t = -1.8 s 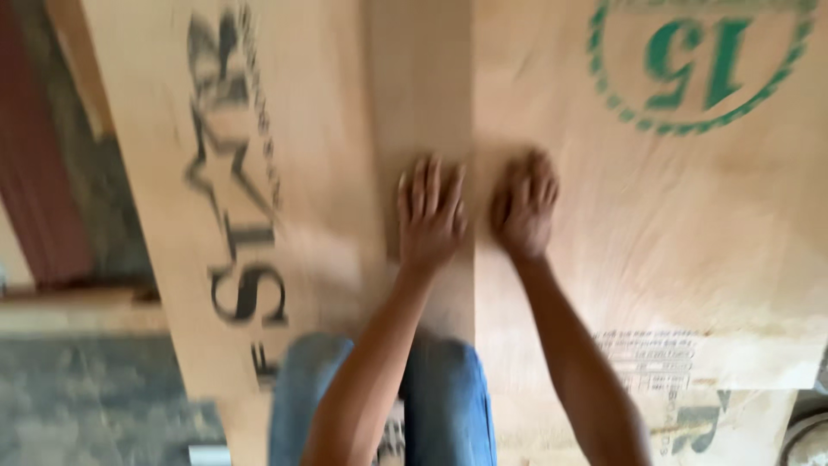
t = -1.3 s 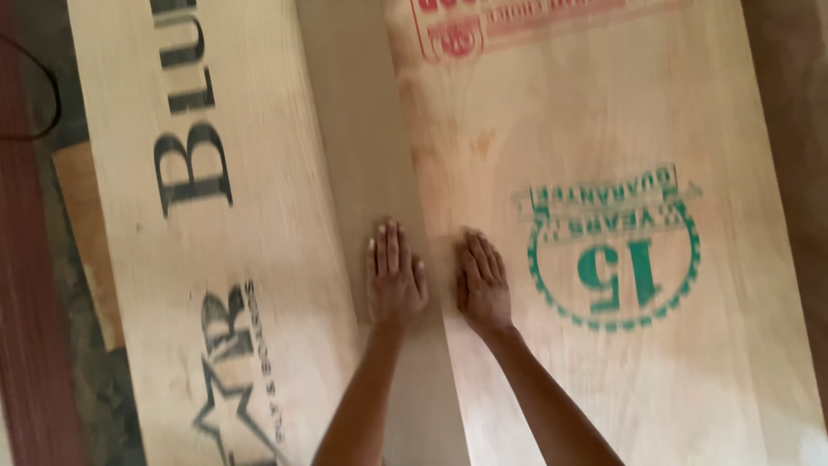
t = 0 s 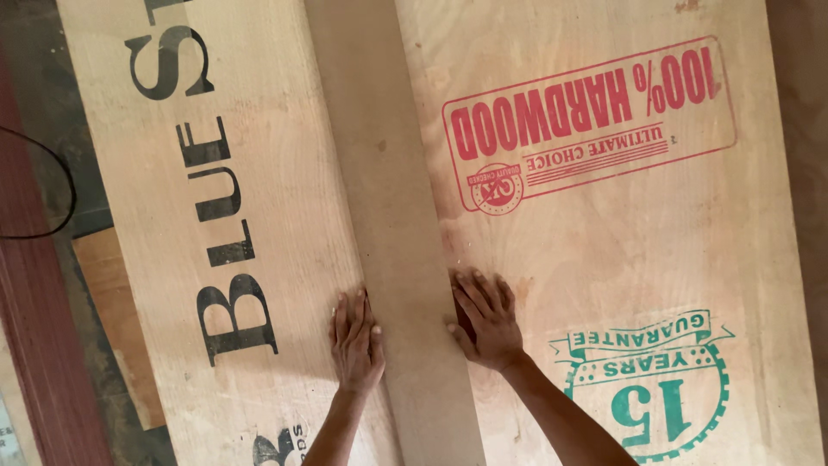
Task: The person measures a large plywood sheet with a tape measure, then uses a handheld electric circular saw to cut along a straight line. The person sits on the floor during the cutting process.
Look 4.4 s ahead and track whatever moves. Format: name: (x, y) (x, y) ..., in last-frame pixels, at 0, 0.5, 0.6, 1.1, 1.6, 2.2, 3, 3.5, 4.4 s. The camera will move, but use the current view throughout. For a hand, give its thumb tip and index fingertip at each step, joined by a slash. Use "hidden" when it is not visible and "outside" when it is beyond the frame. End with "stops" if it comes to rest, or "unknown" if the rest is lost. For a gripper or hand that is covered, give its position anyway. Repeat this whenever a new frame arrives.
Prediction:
long brown wooden plank: (386, 194) (386, 190) (386, 190) (384, 190) (384, 189) (384, 189) (388, 198) (378, 217) (378, 217)
left hand: (373, 324)/(366, 297) (384, 325)/(367, 294) (385, 325)/(367, 293) (391, 327)/(368, 292) (393, 328)/(366, 294) (394, 328)/(366, 295) (394, 328)/(365, 294) (400, 336)/(374, 304) outside
right hand: (451, 323)/(457, 287) (453, 321)/(458, 284) (453, 321)/(460, 285) (455, 318)/(462, 281) (453, 320)/(461, 281) (453, 324)/(459, 283) (453, 324)/(462, 281) (455, 324)/(467, 280) outside

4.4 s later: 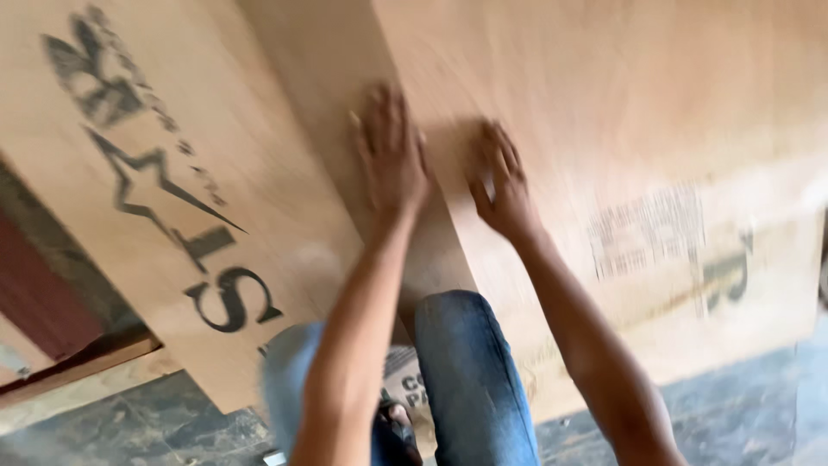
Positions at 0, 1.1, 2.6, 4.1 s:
long brown wooden plank: (339, 78) (385, 216) stops
left hand: (420, 135)/(396, 97) (444, 345)/(404, 308) stops
right hand: (472, 173)/(486, 135) (478, 329)/(482, 313) stops

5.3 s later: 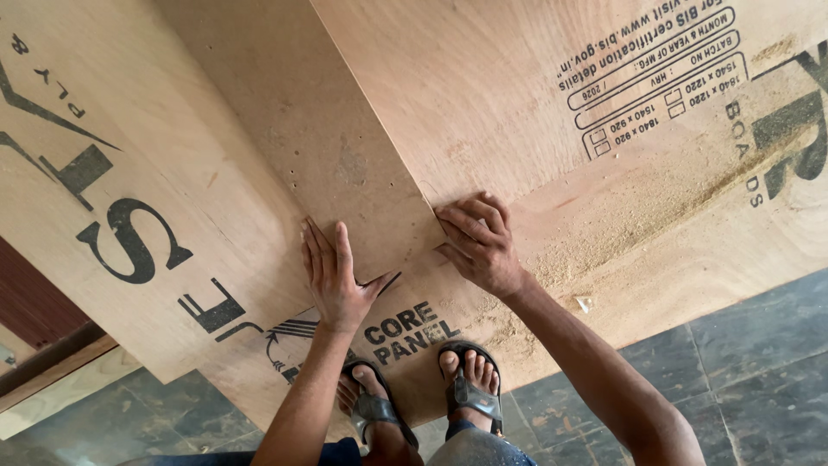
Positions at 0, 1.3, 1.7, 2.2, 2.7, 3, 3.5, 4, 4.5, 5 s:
long brown wooden plank: (308, 119) outside stops
left hand: (396, 271)/(338, 223) outside outside outside outside outside outside outside outside outside
right hand: (437, 250)/(438, 224) outside outside outside outside outside outside outside outside outside

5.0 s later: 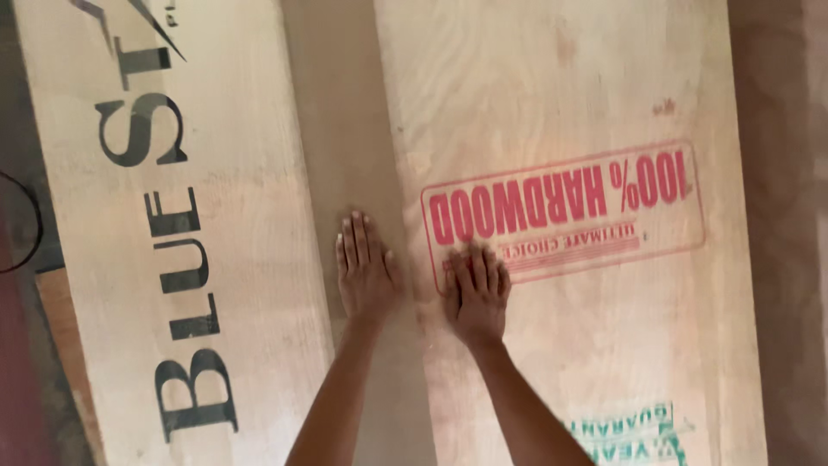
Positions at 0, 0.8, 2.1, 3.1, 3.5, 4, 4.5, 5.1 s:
long brown wooden plank: (356, 194) (356, 194) (356, 194) outside outside outside stops
left hand: (391, 244)/(365, 210) (423, 446)/(407, 414) outside outside outside outside outside outside
right hand: (452, 268)/(457, 243) (458, 269)/(463, 243) outside outside outside outside outside outside

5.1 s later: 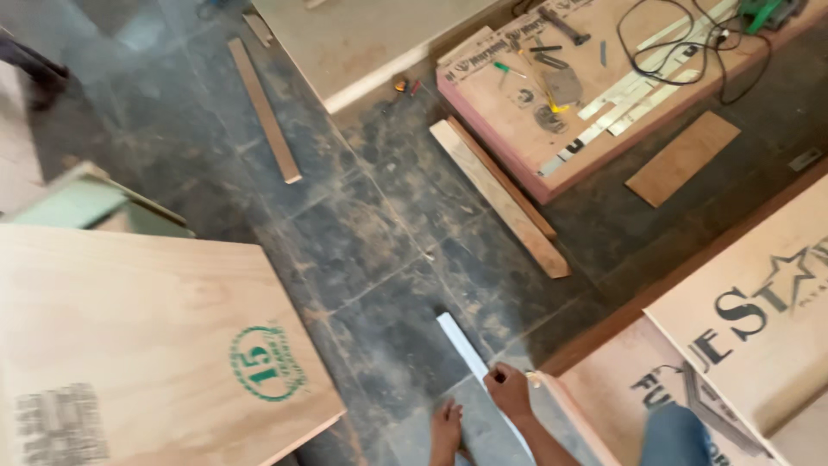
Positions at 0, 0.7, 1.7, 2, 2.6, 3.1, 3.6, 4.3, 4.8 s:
yellow tape measure: (400, 85) (400, 85) (400, 85) (400, 87) outside (457, 73) (552, 177) (663, 244) (705, 330)
left hand: (456, 396)/(455, 387) (376, 168)/(387, 177) (394, 85)/(390, 92) (401, 95)/(397, 87) (381, 4)/(384, 11) (458, 60)/(471, 79) (547, 181)/(566, 183) (668, 250)/(672, 248) (713, 335)/(713, 332)
right hand: (486, 372)/(491, 376) (402, 149)/(404, 152) (386, 33)/(385, 38) (402, 25)/(409, 26) outside/(384, 6) (448, 80)/(462, 93) (561, 205)/(570, 206) (739, 411)/(770, 413) (754, 444)/(789, 441)

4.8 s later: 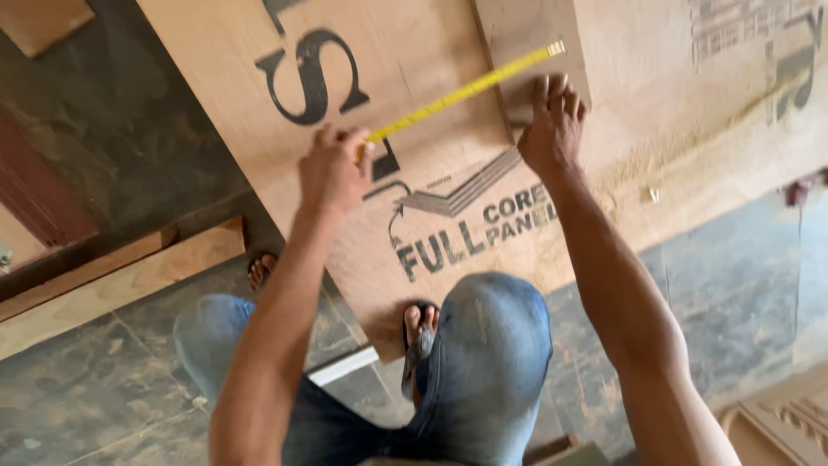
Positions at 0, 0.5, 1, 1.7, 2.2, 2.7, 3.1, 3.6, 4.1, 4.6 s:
yellow tape measure: (360, 150) (331, 145) (501, 69) (264, 185) (225, 193) (88, 268) outside hidden hidden hidden
left hand: (371, 141)/(366, 131) (346, 143)/(339, 129) (503, 83)/(497, 62) (279, 186)/(267, 165) (243, 196)/(237, 182) (129, 254)/(120, 242) outside unknown
right hand: (538, 124)/(550, 74) (540, 133)/(551, 84) (533, 136)/(547, 83) (530, 138)/(547, 84) (539, 136)/(553, 82) (487, 141)/(499, 112) (106, 190)/(121, 142) outside unknown

